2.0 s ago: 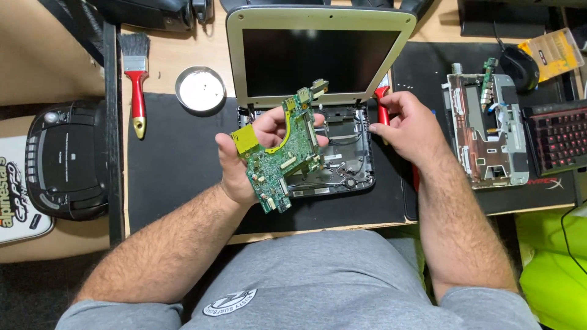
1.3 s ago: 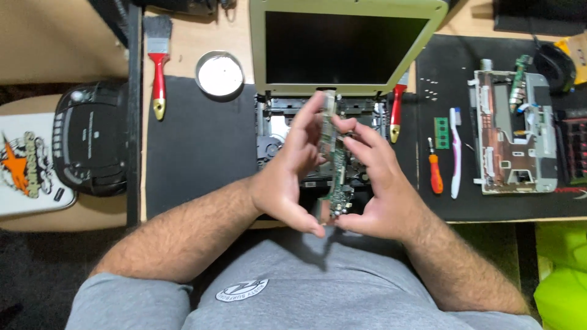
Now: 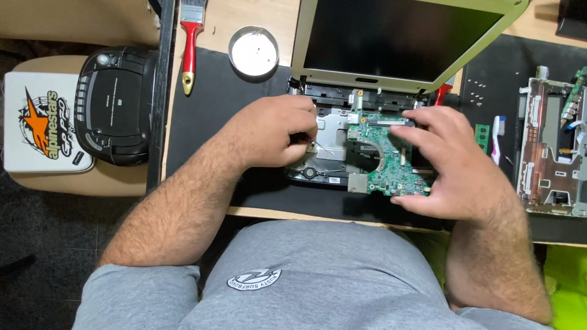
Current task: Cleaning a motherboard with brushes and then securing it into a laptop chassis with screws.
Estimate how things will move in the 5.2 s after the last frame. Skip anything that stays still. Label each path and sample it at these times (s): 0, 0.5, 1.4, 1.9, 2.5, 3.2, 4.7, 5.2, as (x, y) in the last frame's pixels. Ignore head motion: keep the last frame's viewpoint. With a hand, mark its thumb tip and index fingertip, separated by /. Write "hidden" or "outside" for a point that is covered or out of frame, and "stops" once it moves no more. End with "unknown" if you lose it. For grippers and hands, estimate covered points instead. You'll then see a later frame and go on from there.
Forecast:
green laptop motherboard: (390, 156) (340, 150) (333, 143) (332, 143) (333, 139) (325, 136) (321, 144) (321, 143)
left hand: (304, 143)/(307, 140) (295, 149)/(304, 148) (293, 100)/(298, 83) (285, 88)/(301, 84) (281, 81)/(298, 77) (283, 78)/(299, 77) (269, 87)/(282, 88) (283, 94)/(279, 90)
right hand: (397, 203)/(389, 130) (349, 188)/(337, 130) (343, 182)/(332, 121) (341, 182)/(331, 124) (341, 173)/(335, 117) (330, 176)/(327, 121) (350, 140)/(350, 127) (333, 135)/(332, 122)

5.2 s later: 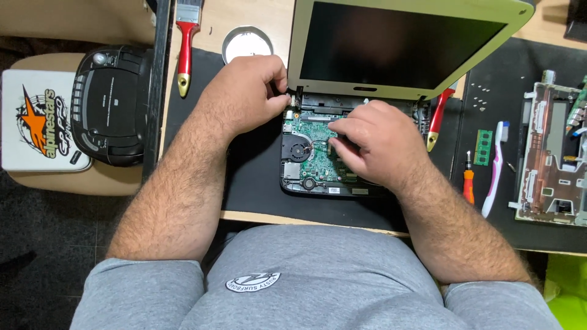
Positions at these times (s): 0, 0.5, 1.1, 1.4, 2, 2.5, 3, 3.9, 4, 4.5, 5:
orange-handled screwdriver: (468, 182) (468, 182) (468, 182) (470, 182) (582, 174) (571, 116) (564, 108) (535, 101) (530, 101) (520, 100) (522, 102)
left hand: (282, 98)/(279, 94) (289, 102)/(285, 93) (298, 99)/(290, 91) (295, 89)/(283, 89) (294, 84)/(282, 86) (290, 84)/(297, 70) (289, 71)/(287, 69) (291, 70)/(288, 68) (290, 69)/(287, 67) (272, 49)/(276, 48) (289, 100)/(287, 86)
right hand: (333, 141)/(332, 127) (389, 134)/(388, 130) (473, 203)/(482, 178) (455, 190)/(468, 176) (530, 171)/(585, 153) (562, 108)/(583, 106) (562, 106)/(584, 99) (527, 95)/(551, 85) (522, 96)/(545, 85) (516, 95)/(536, 85) (519, 99)/(538, 89)

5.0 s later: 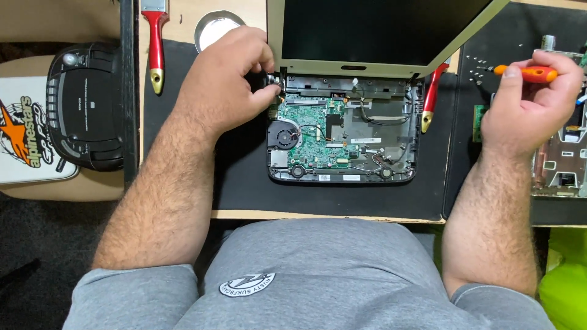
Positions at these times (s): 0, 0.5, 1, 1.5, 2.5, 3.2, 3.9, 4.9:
orange-handled screwdriver: (520, 72) (534, 74) (534, 75) (529, 75) (514, 88) (505, 89) (502, 88) (503, 94)
left hand: (271, 89)/(266, 74) (269, 78)/(271, 77) (266, 78)/(268, 74) (268, 88)/(275, 82) (270, 86)/(273, 82) (274, 88)/(272, 84) (281, 83)/(275, 86) (282, 90)/(278, 83)
right hand: (517, 69)/(537, 57) (532, 68)/(556, 58) (532, 69)/(555, 58) (527, 69)/(547, 60) (507, 83)/(525, 72) (500, 84)/(515, 75) (498, 83)/(514, 74) (497, 90)/(515, 83)

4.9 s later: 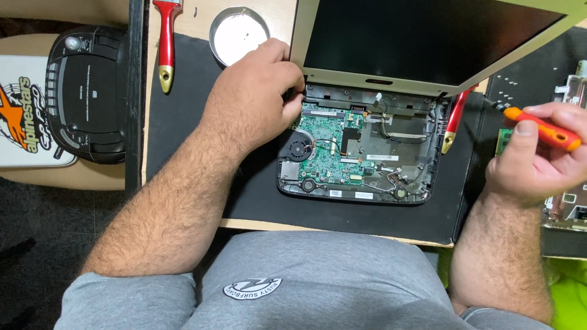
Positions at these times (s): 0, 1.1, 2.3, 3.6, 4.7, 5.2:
orange-handled screwdriver: (536, 126) outside (556, 48) (539, 122) (449, 136) (448, 144)
tiny silver screw: hidden hidden hidden (447, 110) (380, 130) (379, 137)
left hand: (296, 98)/(293, 90) (288, 52)/(285, 54) (298, 70)/(295, 77) (390, 156)/(412, 114) (375, 132)/(384, 131) (371, 141)/(371, 145)
right hand: (530, 121)/(550, 115) outside (550, 53)/(565, 34) (556, 119)/(581, 109) (458, 138)/(482, 120) (453, 147)/(478, 133)

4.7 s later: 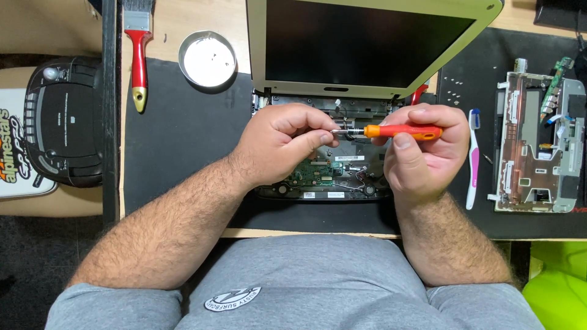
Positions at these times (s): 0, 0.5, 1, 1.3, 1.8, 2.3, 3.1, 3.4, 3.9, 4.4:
orange-handled screwdriver: (393, 132) (391, 139) (385, 147) (380, 150) (367, 152) (343, 180) (323, 182) (327, 182) (324, 191) (328, 185)
tiny silver screw: (333, 132) (333, 139) (331, 145) (330, 147) hidden hidden hidden hidden hidden hidden
left hand: (330, 134)/(337, 133) (327, 143)/(328, 147) (324, 146)/(323, 146) (325, 148)/(323, 147) (328, 150)/(325, 151) (305, 148)/(306, 149) (296, 178)/(299, 183) (297, 178)/(301, 182) stops
right hand: (399, 133)/(418, 116) (395, 141)/(415, 127) (387, 150)/(405, 135) (379, 153)/(397, 141) (364, 158)/(383, 138) (339, 187)/(346, 173) (324, 187)/(320, 178) (323, 198)/(325, 192) (313, 207)/(319, 201) (328, 194)/(321, 183)

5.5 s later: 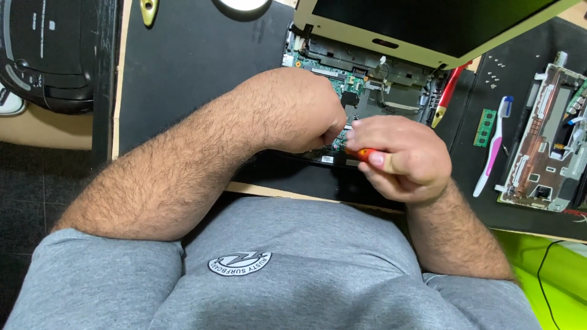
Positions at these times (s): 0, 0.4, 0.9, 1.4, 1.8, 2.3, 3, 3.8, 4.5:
orange-handled screwdriver: (361, 154) (361, 152) (388, 134) (394, 133) (413, 128) (415, 123) (452, 132) (445, 144) (451, 143)
tiny silver screw: hidden hidden hidden hidden hidden hidden (383, 113) (382, 124) (384, 127)
left hand: (317, 139)/(319, 143) (319, 138)/(322, 143) (322, 137)/(327, 136) (336, 116)/(338, 119) (367, 117)/(376, 116) (359, 99)/(380, 101) (371, 113)/(376, 108) (363, 120)/(375, 123) (368, 131)/(377, 124)
right hand: (358, 165)/(362, 161) (352, 167)/(367, 165) (388, 140)/(410, 130) (405, 139)/(422, 129) (425, 137)/(448, 128) (435, 133)/(453, 125) (480, 163)/(509, 147) (454, 173)/(494, 163) (451, 157)/(513, 160)

